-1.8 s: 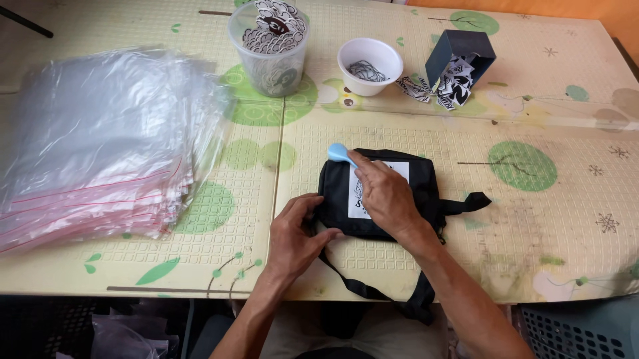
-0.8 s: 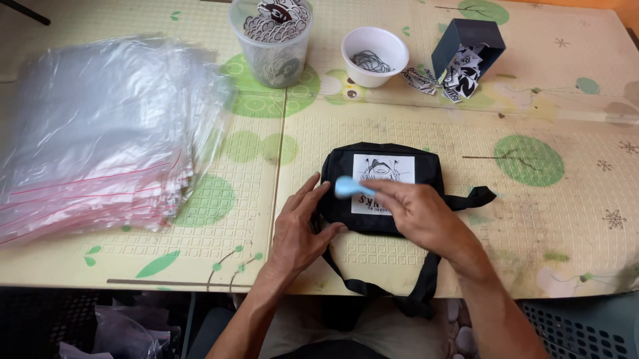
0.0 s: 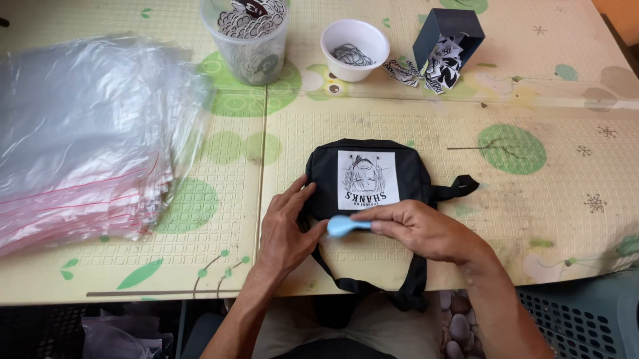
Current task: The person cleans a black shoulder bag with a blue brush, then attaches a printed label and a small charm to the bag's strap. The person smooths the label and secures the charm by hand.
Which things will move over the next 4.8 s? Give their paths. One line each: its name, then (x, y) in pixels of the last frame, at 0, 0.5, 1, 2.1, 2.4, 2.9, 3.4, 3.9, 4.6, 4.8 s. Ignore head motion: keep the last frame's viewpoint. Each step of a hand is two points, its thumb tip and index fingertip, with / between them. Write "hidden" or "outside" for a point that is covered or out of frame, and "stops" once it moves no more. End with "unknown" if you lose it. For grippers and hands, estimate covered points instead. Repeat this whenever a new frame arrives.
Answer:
light blue cleaning brush: (355, 225) (368, 185) (390, 199) (425, 200) (435, 169) (433, 188) (342, 226) (497, 244) (452, 254) (457, 254)
left hand: (331, 221)/(313, 183) (333, 223)/(314, 183) (335, 223)/(314, 184) (370, 221)/(369, 182) (371, 221)/(372, 183) (369, 219)/(370, 181) (355, 162)/(365, 175) (374, 242)/(372, 187) (365, 225)/(369, 217) (367, 206)/(368, 203)
right hand: (373, 220)/(347, 214) (383, 190)/(364, 178) (403, 192)/(383, 177) (439, 190)/(421, 178) (447, 178)/(433, 165) (447, 199)/(432, 186) (348, 244)/(341, 218) (502, 265)/(503, 242) (453, 279)/(457, 254) (457, 280)/(461, 255)

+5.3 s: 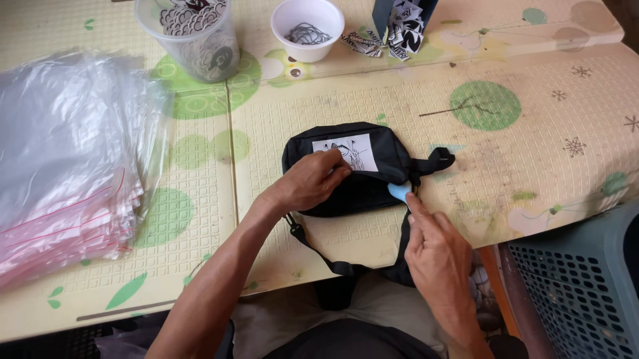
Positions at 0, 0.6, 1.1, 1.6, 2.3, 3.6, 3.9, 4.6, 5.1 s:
light blue cleaning brush: (405, 196) (284, 272) (308, 220) (341, 267) (452, 188) (379, 114) (315, 135) (411, 168) (471, 151)
left hand: (346, 169)/(337, 174) (344, 163)/(335, 173) (345, 164)/(334, 174) (345, 171)/(347, 174) (356, 193)/(357, 179) (301, 155)/(308, 154) (300, 158)/(304, 152) (330, 153)/(307, 133) (327, 150)/(301, 142)
right hand: (415, 224)/(408, 196) (299, 285)/(281, 266) (311, 244)/(303, 215) (359, 282)/(337, 253) (463, 215)/(457, 179) (384, 135)/(379, 110) (330, 145)/(309, 126) (431, 180)/(408, 167) (476, 173)/(475, 143)

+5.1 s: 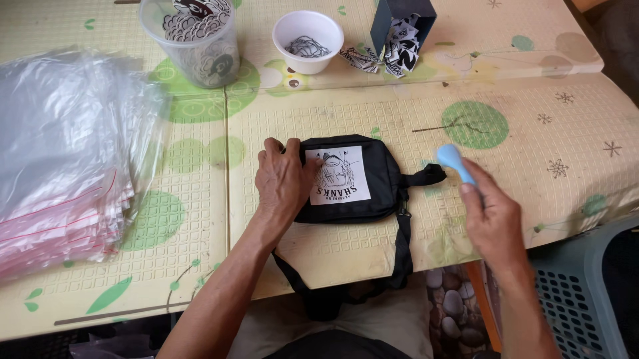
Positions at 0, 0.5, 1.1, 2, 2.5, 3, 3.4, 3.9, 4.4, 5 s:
light blue cleaning brush: (460, 169) (420, 190) (486, 183) (381, 173) (392, 183) (409, 190) (424, 192) (442, 207) (415, 201) (465, 148)
left hand: (321, 162)/(296, 152) (318, 162)/(299, 153) (444, 183)/(448, 168) (352, 169)/(355, 161) (364, 158)/(365, 163) (361, 151)/(365, 159) (392, 170)/(376, 166) (375, 171)/(373, 164) (373, 169)/(369, 158) (371, 211)/(371, 198)
right hand: (465, 191)/(464, 162) (430, 209)/(419, 185) (486, 198)/(492, 173) (393, 189)/(381, 166) (407, 205)/(389, 181) (421, 207)/(403, 188) (430, 207)/(424, 186) (454, 225)/(438, 206) (429, 225)/(412, 202) (465, 162)/(470, 150)

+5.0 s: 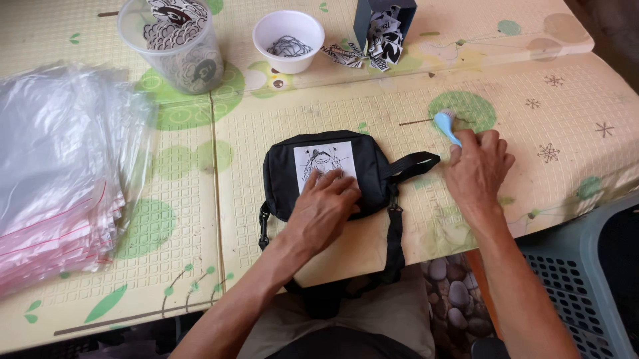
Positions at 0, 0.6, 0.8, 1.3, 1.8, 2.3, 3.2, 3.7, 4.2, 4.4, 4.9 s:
black shoulder bag with white printed label: (326, 176) (327, 169) (326, 169) (326, 160) (325, 163) (327, 161) (321, 158) stops
left hand: (359, 207)/(359, 194) (350, 170)/(341, 173) (344, 165)/(337, 168) (302, 188)/(305, 192) (287, 177)/(294, 175) (289, 167)/(296, 166) (283, 166)/(288, 167) (278, 164)/(281, 172) (300, 198)/(292, 181) (302, 199)/(293, 179) (339, 175)/(337, 174)
right hand: (453, 152)/(458, 140) (369, 194)/(370, 188) (321, 211)/(321, 209) (289, 216)/(295, 207) (281, 205)/(284, 201) (265, 189)/(278, 188) (266, 189)/(274, 186) (283, 202)/(291, 202) (326, 202)/(333, 204) (327, 205)/(338, 202) (386, 212)/(398, 198)

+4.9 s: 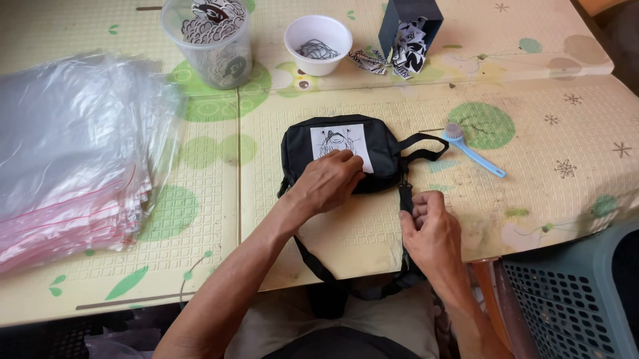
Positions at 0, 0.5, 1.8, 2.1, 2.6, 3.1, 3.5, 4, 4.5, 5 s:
left hand: (360, 175)/(357, 175) (357, 165)/(350, 166) (354, 181)/(378, 173) (351, 186)/(377, 182) (348, 191)/(376, 182) (346, 183)/(379, 176) (358, 191)/(364, 187) (357, 189)/(363, 183) (358, 188)/(366, 179) (353, 181)/(364, 172)
right hand: (404, 214)/(417, 201) (363, 184)/(366, 175) (382, 217)/(370, 190) (409, 245)/(390, 248) (383, 291)/(388, 275) (401, 330)/(403, 332) (408, 309)/(393, 291) (382, 266)/(408, 234) (383, 216)/(373, 212) (384, 173)/(378, 176)

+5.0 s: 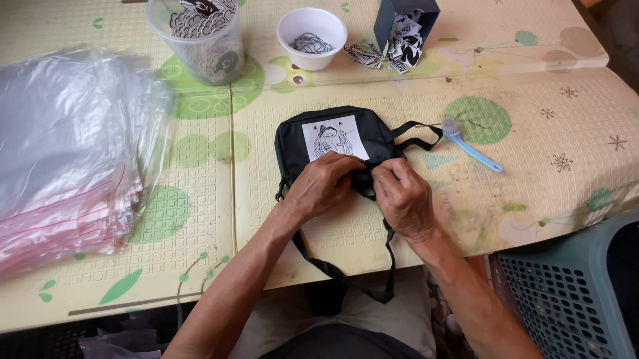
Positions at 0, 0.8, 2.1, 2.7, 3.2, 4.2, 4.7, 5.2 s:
left hand: (350, 178)/(361, 169) (353, 176)/(361, 179) (350, 171)/(352, 172) (349, 178)/(349, 163) (344, 170)/(344, 166) (342, 172)/(340, 168) stops
right hand: (381, 170)/(375, 173) (390, 154)/(392, 135) (369, 167)/(375, 174) (386, 164)/(396, 132) (374, 170)/(378, 165) (377, 176)/(390, 168) (361, 181)/(369, 175) (388, 164)/(391, 139)

